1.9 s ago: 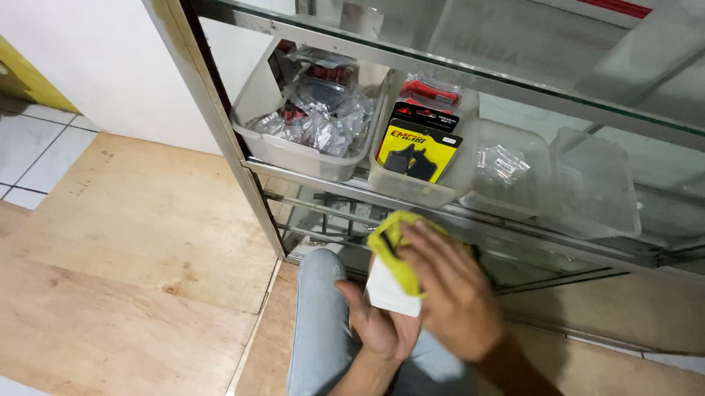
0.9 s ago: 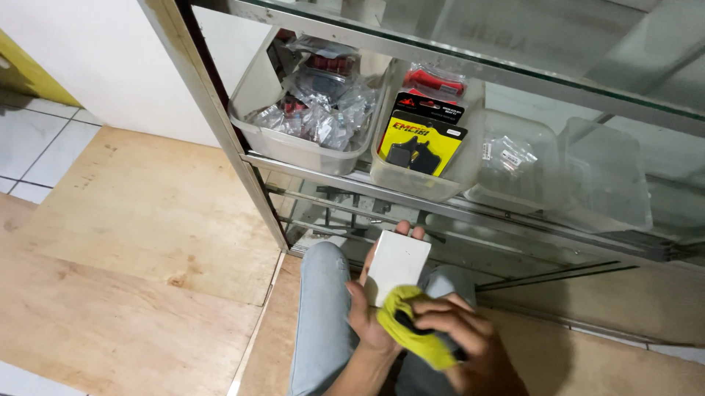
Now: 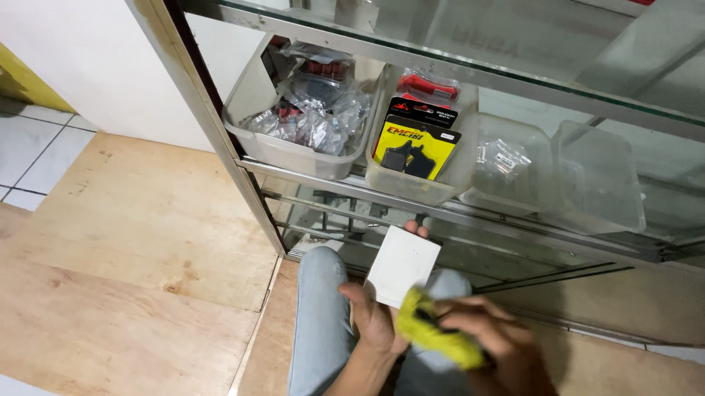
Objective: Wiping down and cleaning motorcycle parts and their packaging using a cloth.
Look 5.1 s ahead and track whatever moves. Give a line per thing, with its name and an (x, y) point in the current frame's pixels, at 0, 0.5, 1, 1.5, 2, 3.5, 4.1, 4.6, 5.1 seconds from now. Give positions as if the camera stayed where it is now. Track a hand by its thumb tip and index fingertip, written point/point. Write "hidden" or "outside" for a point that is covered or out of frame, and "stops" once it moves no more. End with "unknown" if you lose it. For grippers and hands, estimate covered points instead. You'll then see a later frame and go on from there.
yellow cleaning cloth: (436, 330) (403, 270) (475, 276) (389, 314) (438, 247) (408, 319) (422, 277) (444, 331) (438, 325)
orange and black parts packet with white back: (402, 267) (390, 267) (403, 271) (395, 265) (407, 276) (398, 263) (396, 258) (422, 282) (418, 266)
left hand: (338, 296)/(408, 227) (360, 267)/(405, 227) (349, 263)/(406, 228) (349, 259)/(391, 225) (356, 269)/(407, 239) (357, 261)/(395, 224) (363, 260)/(401, 223) (397, 293)/(418, 266) (401, 267)/(420, 241)
right hand: (444, 353)/(442, 327) (412, 291)/(410, 268) (488, 308)/(492, 269) (399, 335)/(388, 315) (449, 273)/(446, 245) (420, 342)/(410, 319) (413, 299)/(407, 282) (458, 336)/(450, 285) (446, 340)/(434, 303)

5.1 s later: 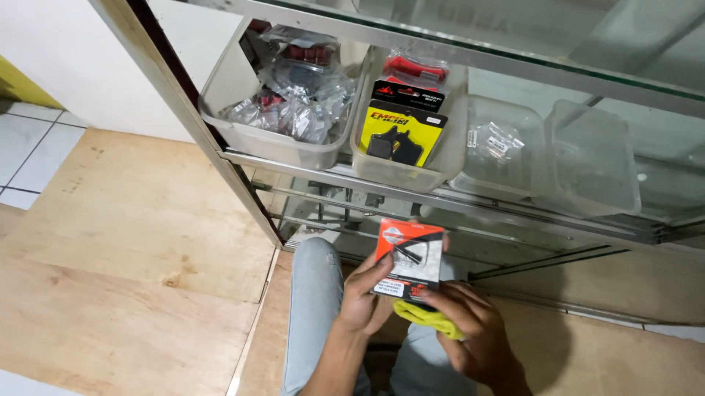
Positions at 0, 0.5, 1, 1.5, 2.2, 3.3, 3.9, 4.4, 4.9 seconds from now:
yellow cleaning cloth: (430, 319) (426, 260) (459, 284) (384, 293) (394, 270) (380, 321) (411, 266) (433, 321) (528, 208)
orange and black parts packet with white back: (408, 261) (387, 266) (383, 262) (373, 246) hidden (373, 259) (383, 283) (400, 234) (417, 225)
left hand: (390, 263)/(409, 236) (371, 269)/(378, 218) (354, 263)/(364, 219) (339, 243)/(352, 206) (367, 263)/(384, 221) (353, 266)/(354, 211) (378, 265)/(398, 224) (379, 217)/(399, 182) (389, 201)/(413, 172)
right hand: (438, 334)/(425, 297) (413, 286)/(413, 271) (453, 304)/(471, 276) (378, 322)/(367, 304) (379, 291)/(376, 281) (391, 352)/(373, 328) (419, 293)/(412, 276) (456, 345)/(443, 301) (531, 232)/(558, 202)

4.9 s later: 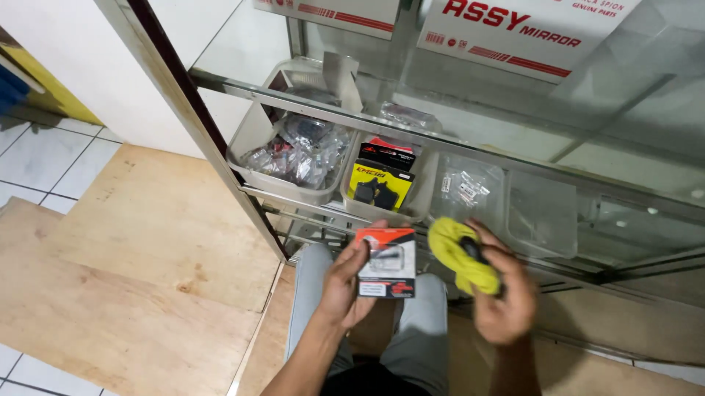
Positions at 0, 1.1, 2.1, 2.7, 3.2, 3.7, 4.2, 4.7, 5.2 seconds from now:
yellow cleaning cloth: (464, 256) (380, 299) (378, 302) (437, 256) (461, 308) (413, 265) (426, 235) (403, 309) (414, 258)
orange and black parts packet with white back: (386, 263) (375, 250) (379, 250) (388, 267) (384, 252) (385, 240) (402, 262) (389, 245) (384, 271)
left hand: (365, 245)/(386, 222) (352, 239)/(379, 217) (356, 238)/(380, 216) (385, 264)/(398, 244) (378, 249)/(391, 217) (370, 237)/(390, 209) (368, 245)/(396, 213) (344, 239)/(379, 206) (373, 253)/(399, 238)
right hand: (468, 274)/(482, 255) (393, 318)/(379, 306) (397, 329)/(384, 302) (444, 254)/(448, 229) (472, 313)/(468, 292) (408, 280)/(408, 267) (443, 262)/(434, 222) (414, 328)/(400, 296) (417, 281)/(412, 261)

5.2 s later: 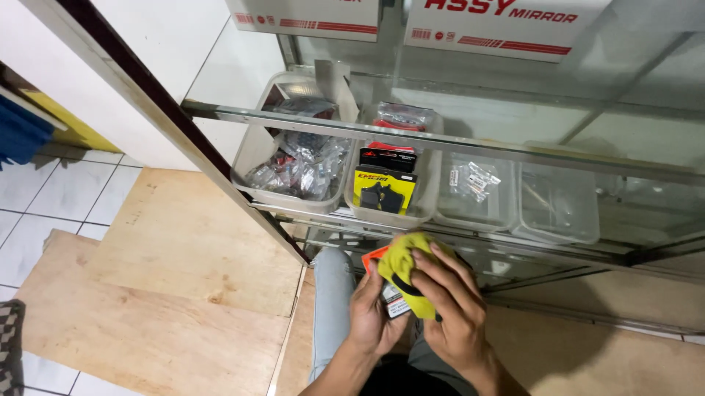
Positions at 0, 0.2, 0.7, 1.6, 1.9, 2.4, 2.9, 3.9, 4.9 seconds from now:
yellow cleaning cloth: (412, 271) (399, 301) (423, 272) (475, 272) (404, 283) (428, 302) (470, 240) (421, 251) (376, 293)
orange and black parts packet with white back: (386, 284) (378, 257) (393, 281) (393, 245) (383, 239) (390, 257) (391, 261) (378, 255) (370, 241)
left hand: (373, 266)/(399, 248) (356, 254)/(384, 224) (392, 278)/(403, 258) (385, 270)/(385, 248) (382, 270)/(381, 252) (387, 279)/(385, 247) (378, 261)/(385, 221) (370, 264)/(394, 247) (360, 261)/(393, 233)
right hand: (418, 294)/(410, 274) (409, 318)/(401, 301) (438, 298)/(431, 264) (476, 296)/(485, 263) (405, 297)/(409, 280) (438, 303)/(422, 269) (471, 257)/(478, 229) (424, 263)/(429, 239) (377, 312)/(371, 302)

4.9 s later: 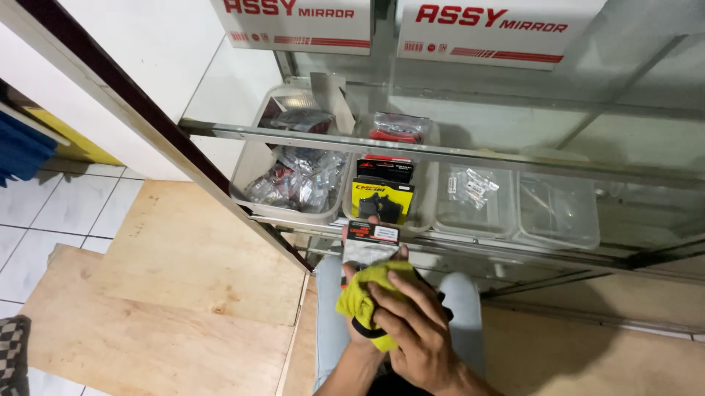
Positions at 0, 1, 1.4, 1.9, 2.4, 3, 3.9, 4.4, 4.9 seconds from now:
yellow cleaning cloth: (377, 300) (377, 305) (421, 253) (392, 321) (407, 261) (406, 319) (443, 305) (432, 314) (462, 267)
orange and black parts packet with white back: (370, 249) (374, 254) (388, 273) (382, 262) (378, 265) (384, 258) (388, 272) (391, 268) (380, 284)
left hand: (361, 269)/(392, 240) (340, 273)/(381, 247) (375, 276)/(405, 260) (365, 271)/(395, 257) (369, 273)/(403, 256) (364, 268)/(392, 269) (373, 267)/(392, 241) (364, 276)/(369, 242) (380, 285)/(392, 244)
right hand: (379, 320)/(372, 310) (388, 325)/(378, 302) (429, 272)/(431, 241) (403, 345)/(396, 322) (411, 284)/(418, 251) (423, 338)/(408, 306) (450, 334)/(437, 303) (443, 318)/(439, 300) (457, 279)/(474, 260)

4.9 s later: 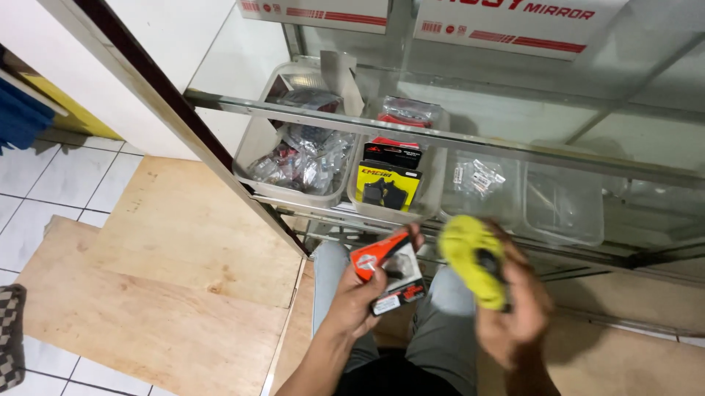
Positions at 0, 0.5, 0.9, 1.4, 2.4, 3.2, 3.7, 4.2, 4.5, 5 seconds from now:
yellow cleaning cloth: (475, 260) (381, 312) (415, 260) (413, 313) (407, 272) (408, 279) (415, 345) (372, 310) (423, 330) (373, 315)
orange and black parts packet with white back: (389, 272) (371, 246) (386, 275) (362, 256) (374, 290) (373, 289) (366, 265) (360, 255) (363, 266) (364, 253)
left hand: (389, 273)/(403, 233) (364, 250)/(377, 211) (376, 260)/(397, 241) (331, 237)/(366, 210) (372, 268)/(391, 263) (365, 262)/(393, 257) (338, 244)/(374, 218) (333, 242)/(371, 213) (346, 248)/(374, 220) (337, 240)/(373, 211)
right hand: (468, 271)/(489, 254) (387, 339)/(386, 307) (416, 273)/(419, 249) (417, 332)/(416, 304) (414, 313)/(414, 296) (413, 317)/(408, 288) (432, 370)/(413, 334) (386, 332)/(375, 327) (448, 359)/(437, 307) (385, 337)/(375, 323)

